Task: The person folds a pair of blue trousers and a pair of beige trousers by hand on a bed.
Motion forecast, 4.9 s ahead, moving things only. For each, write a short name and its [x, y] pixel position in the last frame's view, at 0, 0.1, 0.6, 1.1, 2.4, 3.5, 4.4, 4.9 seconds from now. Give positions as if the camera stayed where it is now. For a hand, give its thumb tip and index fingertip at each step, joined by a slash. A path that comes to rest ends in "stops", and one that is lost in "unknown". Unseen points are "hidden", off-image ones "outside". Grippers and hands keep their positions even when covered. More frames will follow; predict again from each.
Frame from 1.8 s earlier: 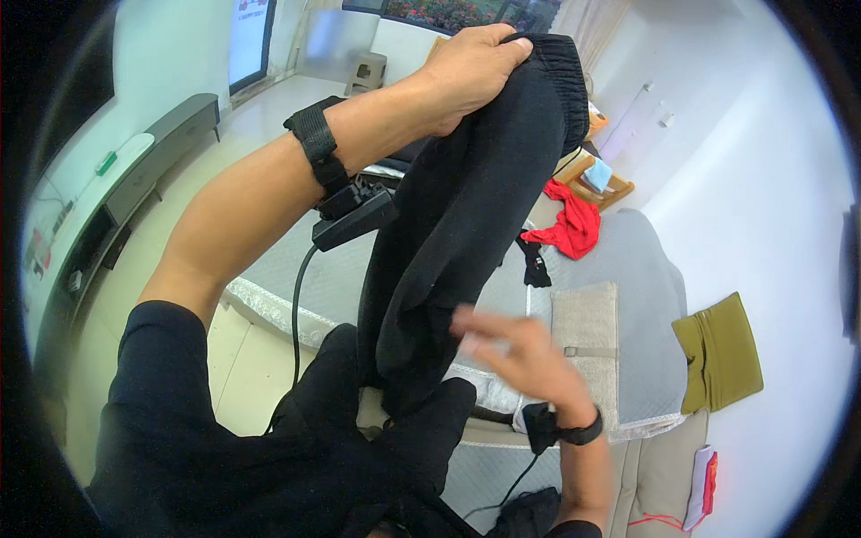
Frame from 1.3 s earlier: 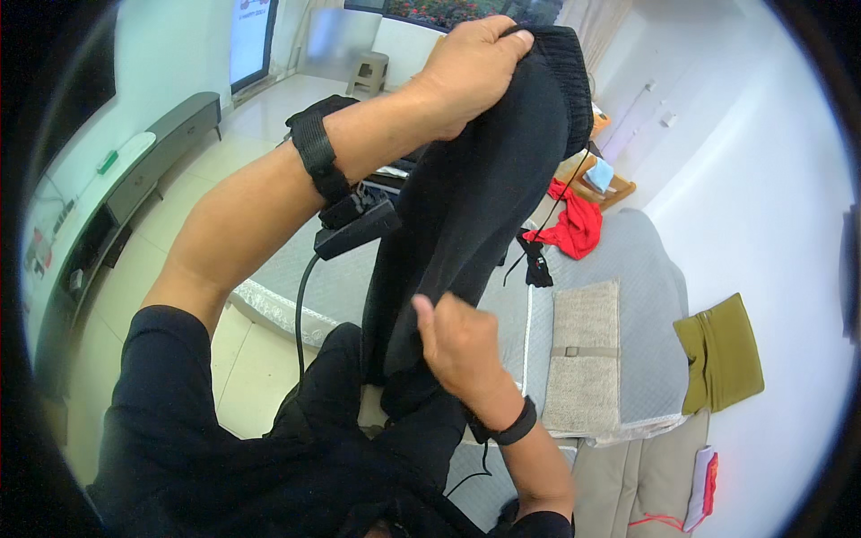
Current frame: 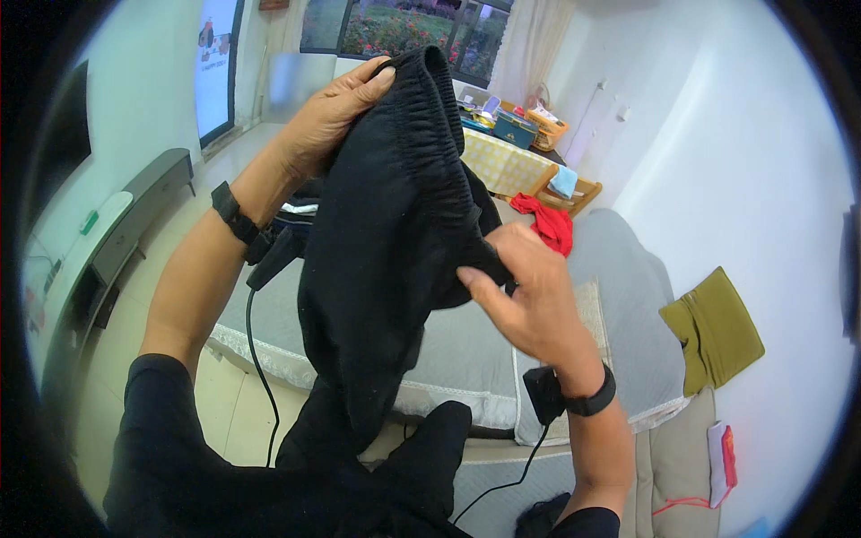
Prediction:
black drawstring trousers: [379, 242] [377, 246] [358, 252] [375, 258] [441, 256] [462, 270] [495, 217] [497, 230]
left hand: [388, 71]/[418, 72] [383, 75]/[409, 77] [355, 78]/[377, 78] [343, 91]/[361, 92] [363, 117]/[388, 102] [402, 97]/[417, 94] [417, 5]/outside [497, 60]/[519, 33]
right hand: [466, 276]/[480, 258] [455, 294]/[474, 285] [410, 387]/[429, 368] [482, 336]/[509, 333] [638, 203]/[643, 193] [648, 235]/[649, 224] [688, 108]/[695, 94] [540, 62]/[545, 44]

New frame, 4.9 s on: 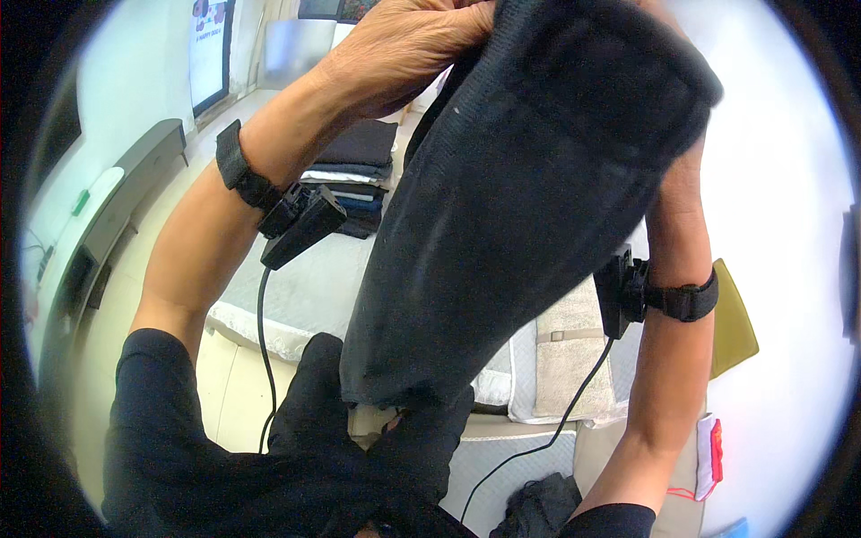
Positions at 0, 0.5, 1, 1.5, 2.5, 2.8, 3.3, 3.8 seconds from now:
black drawstring trousers: [511, 208] [488, 218] [477, 223] [452, 220] [454, 223] [457, 231] [473, 282] [462, 292]
left hand: [523, 16]/outside [542, 57]/[555, 25] [547, 73]/[556, 60] [427, 48]/[435, 44] [415, 58]/[418, 55] [443, 74]/[445, 67] [561, 154]/[535, 139] [575, 166]/[550, 139]
right hand: [575, 22]/[580, 5] [519, 45]/outside [548, 90]/[554, 35] [649, 177]/[648, 170] [598, 155]/[638, 168] [600, 150]/[628, 172] [561, 131]/[587, 164] [561, 122]/[555, 152]

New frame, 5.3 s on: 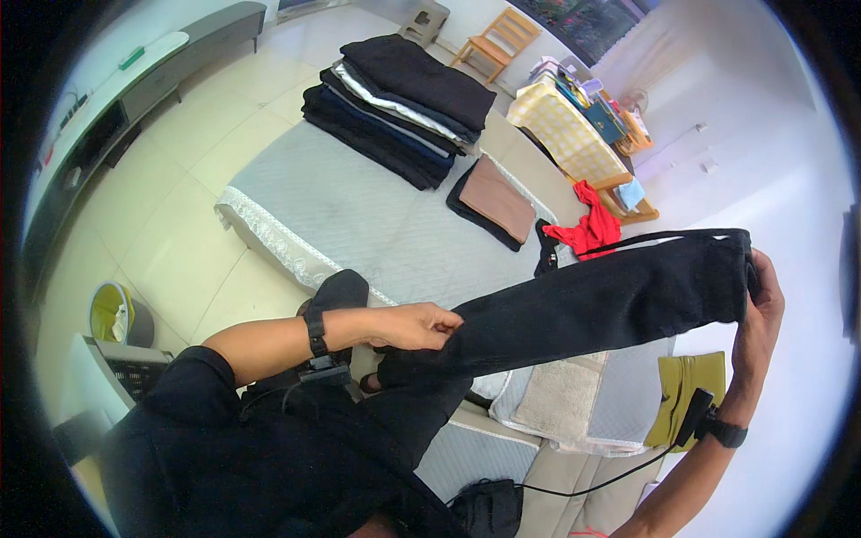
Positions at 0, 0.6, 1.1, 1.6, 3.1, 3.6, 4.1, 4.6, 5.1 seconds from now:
black drawstring trousers: [592, 307] [579, 297] [571, 297] [616, 283] [596, 282] [610, 283] [623, 266] [611, 252] [604, 247]
left hand: [447, 346]/[459, 351] [475, 342]/[507, 304] [491, 251]/[502, 220] [570, 202]/[562, 190] [553, 178]/[553, 175] [564, 176]/[565, 167] [561, 161]/[567, 151] [486, 286]/[499, 256] [430, 318]/[442, 307]
right hand: [734, 275]/[738, 250] [732, 274]/[737, 246] [738, 278]/[742, 254] [803, 265]/[807, 243] unknown

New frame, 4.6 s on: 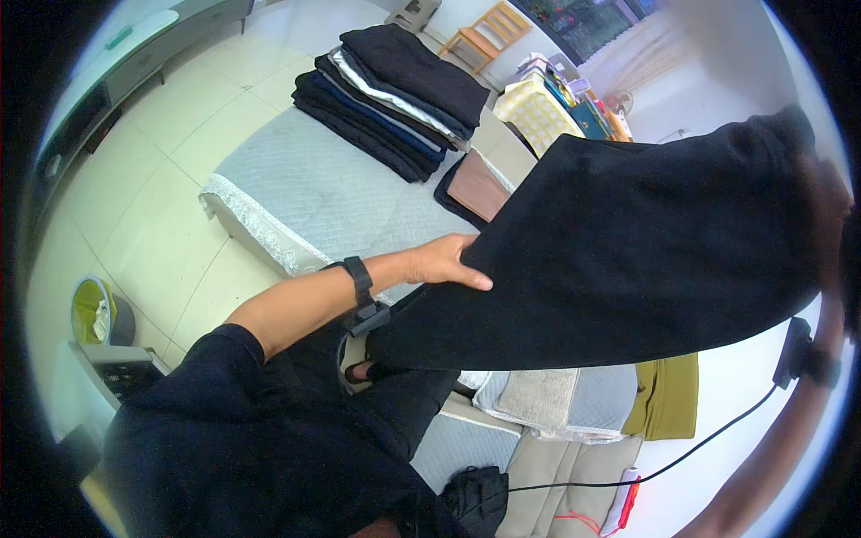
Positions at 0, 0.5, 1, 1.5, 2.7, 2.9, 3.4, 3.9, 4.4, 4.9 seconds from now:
black drawstring trousers: [612, 262] [602, 255] [584, 194] [514, 134] [410, 267] [411, 265] [425, 279] [438, 284] stops
left hand: [489, 286]/[498, 256] [425, 312]/[435, 301] [408, 210]/[412, 209] [310, 121]/[317, 120] [321, 212]/[317, 190] [331, 213]/[331, 194] [439, 259]/[447, 249] [447, 256]/[452, 255] [447, 249]/[451, 248] [450, 249]/[454, 239]
right hand: [799, 161]/[822, 199] [787, 144]/[809, 172] [794, 169]/[799, 185] [703, 129]/[714, 160] [498, 329]/[497, 341] [500, 329]/[498, 334] [490, 334]/[501, 332] [498, 334]/[504, 336] [497, 332]/[496, 335] [494, 334]/[495, 338]

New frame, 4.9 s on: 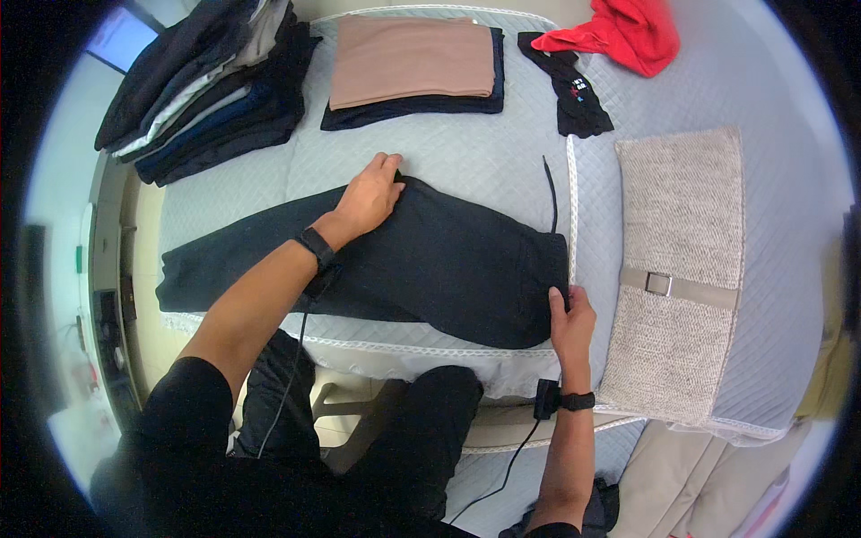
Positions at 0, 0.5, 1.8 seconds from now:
black drawstring trousers: [390, 262] [360, 261] [279, 254]
left hand: [399, 184]/[399, 163] [349, 281]/[344, 238] [180, 252]/[176, 248]
right hand: [556, 290]/[564, 292] [558, 280]/[580, 248] [369, 322]/[372, 254]

